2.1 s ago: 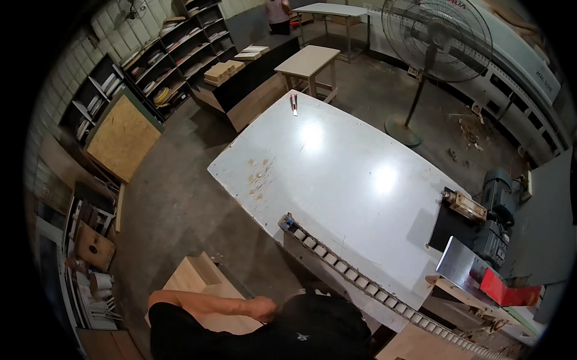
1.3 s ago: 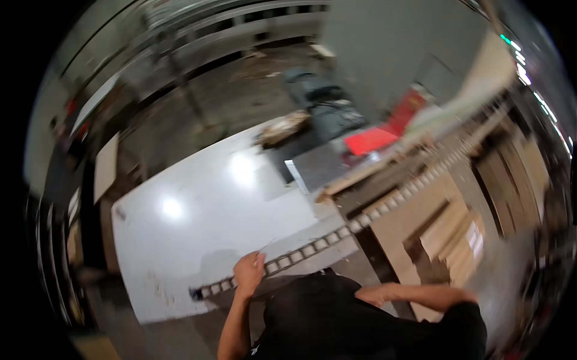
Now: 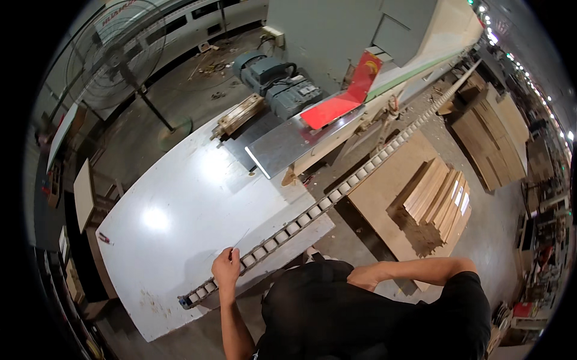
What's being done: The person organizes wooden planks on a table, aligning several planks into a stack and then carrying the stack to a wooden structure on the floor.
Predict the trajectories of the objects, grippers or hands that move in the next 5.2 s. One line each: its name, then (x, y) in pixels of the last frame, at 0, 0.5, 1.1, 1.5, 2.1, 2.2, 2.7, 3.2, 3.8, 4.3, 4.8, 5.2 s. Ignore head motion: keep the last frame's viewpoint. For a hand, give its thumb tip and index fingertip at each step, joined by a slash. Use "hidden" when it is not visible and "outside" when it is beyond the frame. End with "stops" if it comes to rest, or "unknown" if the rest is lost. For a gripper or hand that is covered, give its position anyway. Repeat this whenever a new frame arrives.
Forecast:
right hand: (362, 301)/(355, 291) (363, 297)/(355, 288) (360, 297)/(354, 289) (358, 297)/(354, 288) (356, 295)/(353, 287) (355, 295)/(352, 287) (354, 295)/(351, 288) (355, 298)/(356, 290) (353, 309)/(346, 300) (356, 307)/(350, 298) (360, 302)/(352, 294) (367, 281)/(362, 278)

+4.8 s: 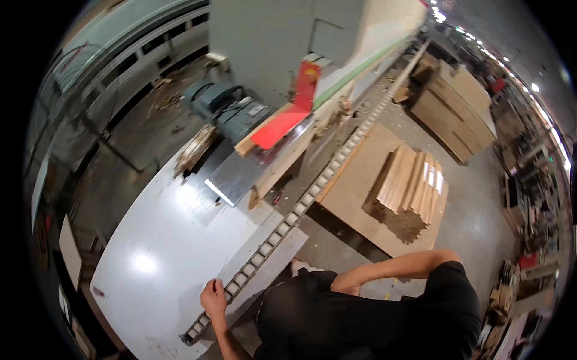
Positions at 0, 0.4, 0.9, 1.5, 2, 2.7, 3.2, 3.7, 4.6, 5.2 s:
short light wooden plank: (257, 137) (257, 137) (224, 169) (196, 240) (200, 258) (202, 254) (220, 237) (224, 251) (181, 277) (175, 280)
short light wooden plank: hidden hidden hidden (238, 151) (238, 151) (238, 151) (238, 151) (244, 153) (185, 237) (185, 237)
left hand: (217, 283)/(214, 282) (218, 283)/(215, 282) (212, 273)/(206, 270) (180, 271)/(170, 265) (188, 278)/(175, 272) (177, 287)/(160, 280) (205, 268)/(200, 263) (205, 276)/(205, 272) (186, 307)/(186, 305) (163, 283)/(133, 277)
right hand: (351, 305)/(341, 298) (350, 284)/(344, 282) (236, 166)/(221, 156) (217, 214)/(205, 211) (217, 236)/(208, 235) (220, 234)/(205, 236) (217, 227)/(207, 218) (256, 149)/(242, 142) (175, 209)/(176, 204) (176, 278)/(171, 274)

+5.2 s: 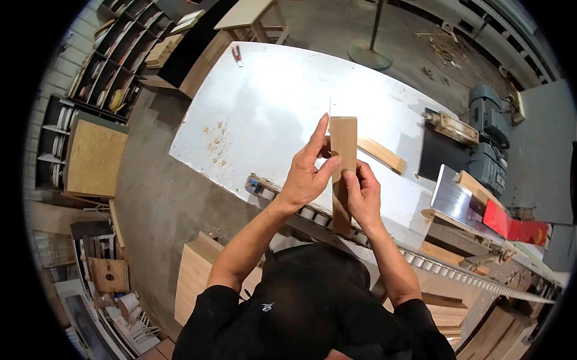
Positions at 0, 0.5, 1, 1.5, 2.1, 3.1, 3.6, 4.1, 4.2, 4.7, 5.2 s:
red and black utility knife: (237, 56) (237, 56) (240, 58) (195, 114) (194, 199) (197, 198) (215, 145) stops
short light wooden plank: (343, 171) (283, 144) (253, 139) (232, 154) (230, 175) (240, 168) (305, 163) (363, 153) (367, 158) (363, 148) (363, 148)
short light wooden plank: (478, 190) (478, 190) (478, 190) (478, 190) (478, 190) (478, 190) (478, 190) (478, 190) (478, 190) (387, 166) (305, 148)
left hand: (338, 161)/(325, 117) (277, 129)/(276, 100) (237, 66)/(245, 55) (201, 123)/(202, 122) (205, 205)/(206, 207) (206, 203)/(206, 201) (236, 153)/(233, 137) (334, 152)/(346, 134) (336, 152)/(347, 133) (340, 155)/(346, 144) (243, 152)/(248, 136)
right hand: (347, 172)/(345, 161) (291, 148)/(294, 141) (243, 146)/(267, 135) (233, 163)/(228, 147) (232, 184)/(219, 172) (233, 180)/(227, 171) (294, 165)/(290, 152) (360, 166)/(364, 149) (394, 176)/(407, 158) (376, 165)/(374, 147) (294, 145)/(280, 134)

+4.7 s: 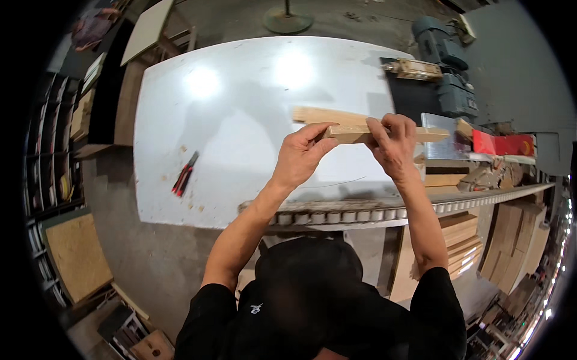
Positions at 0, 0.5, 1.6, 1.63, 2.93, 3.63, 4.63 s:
short light wooden plank: (334, 116) (334, 116) (334, 116) (334, 116) (334, 116) (334, 116) (348, 123)
short light wooden plank: (383, 134) (256, 179) (250, 198) (247, 197) (179, 106) stops
short light wooden plank: (465, 129) (465, 129) (465, 129) (465, 129) (458, 129) (446, 133) (370, 127)
short light wooden plank: hidden hidden hidden hidden (476, 118) (452, 134) (383, 132)
left hand: (336, 143)/(335, 127) (226, 190)/(224, 169) (215, 202)/(213, 181) (216, 203)/(218, 185) (319, 144)/(318, 125) (408, 147)/(400, 124) (326, 159)/(322, 115)
right hand: (373, 137)/(369, 121) (286, 157)/(267, 152) (238, 193)/(217, 182) (234, 194)/(213, 183) (460, 148)/(466, 107) (432, 147)/(433, 129) (371, 141)/(370, 131)

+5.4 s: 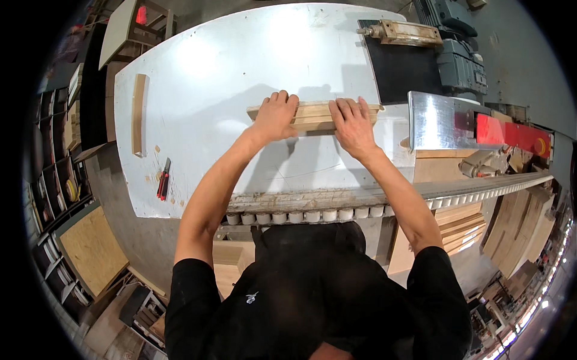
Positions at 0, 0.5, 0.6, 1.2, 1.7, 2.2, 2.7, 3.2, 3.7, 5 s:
short light wooden plank: (312, 113) (314, 120) (311, 121) (298, 135) (298, 135) (298, 135) (298, 135) (316, 129) stops
short light wooden plank: (312, 104) (312, 107) (310, 108) (268, 78) (256, 83) stops
short light wooden plank: (312, 120) (314, 130) (310, 132) (307, 137) (307, 137) (307, 137) (307, 137) (317, 126) stops
short light wooden plank: hidden (479, 114) (479, 114) (465, 117) (406, 122) (314, 131) (301, 109) (317, 113) stops
left hand: (293, 139)/(296, 107) (270, 131)/(263, 100) (260, 126)/(259, 108) (238, 103)/(235, 90) (351, 148)/(345, 119) (264, 138)/(268, 127) (260, 111)/(260, 104) (270, 140)/(260, 104) (272, 135)/(256, 103) (270, 139)/(265, 118)
right hand: (340, 124)/(335, 102) (360, 125)/(373, 104) (353, 129)/(369, 104) (432, 125)/(441, 101) (398, 129)/(397, 114) (359, 129)/(350, 113) (343, 107)/(341, 102) (370, 130)/(375, 108) (363, 135)/(369, 111) (457, 118)/(458, 100)

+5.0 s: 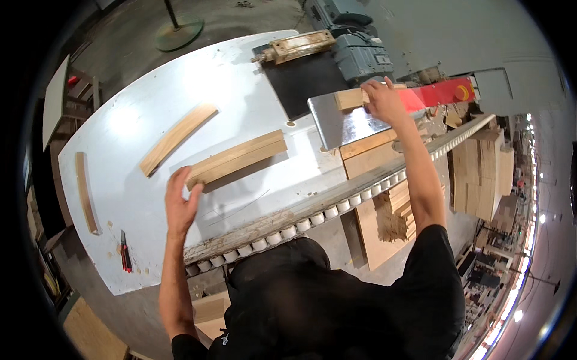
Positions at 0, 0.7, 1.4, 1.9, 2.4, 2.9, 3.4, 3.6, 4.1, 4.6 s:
short light wooden plank: (239, 164) (239, 164) (233, 166) (235, 166) (235, 164) (240, 174) (241, 172) (239, 168) (255, 142) (251, 152)
short light wooden plank: (237, 159) (237, 159) (231, 162) (233, 162) (233, 160) (238, 169) (239, 167) (237, 163) (252, 137) (249, 148)
short light wooden plank: (236, 156) (236, 156) (229, 157) (232, 157) (231, 155) (237, 165) (238, 162) (236, 158) (250, 132) (248, 143)
short light wooden plank: (234, 151) (234, 151) (232, 151) (233, 152) (231, 150) (237, 160) (240, 154) (239, 149) (252, 123) (251, 133)
short light wooden plank: (368, 95) (227, 144) (229, 146) (231, 147) (229, 145) (235, 155) (237, 150) (235, 146) (248, 120) (248, 131)
left hand: (198, 187)/(188, 168) (195, 169)/(195, 157) (194, 184)/(178, 163) (204, 191)/(181, 166) (198, 189)/(182, 159) (202, 194)/(191, 168) (210, 191)/(197, 163) (211, 185)/(198, 158) (198, 235)/(186, 213) outside
right hand: (368, 104)/(363, 88) (280, 128)/(275, 114) (277, 142)/(278, 115) (279, 145)/(286, 124) (275, 158)/(282, 118) (288, 162)/(281, 133) (291, 156)/(285, 127) (291, 151)/(287, 122) (298, 134)/(293, 107) (295, 146)/(290, 115)

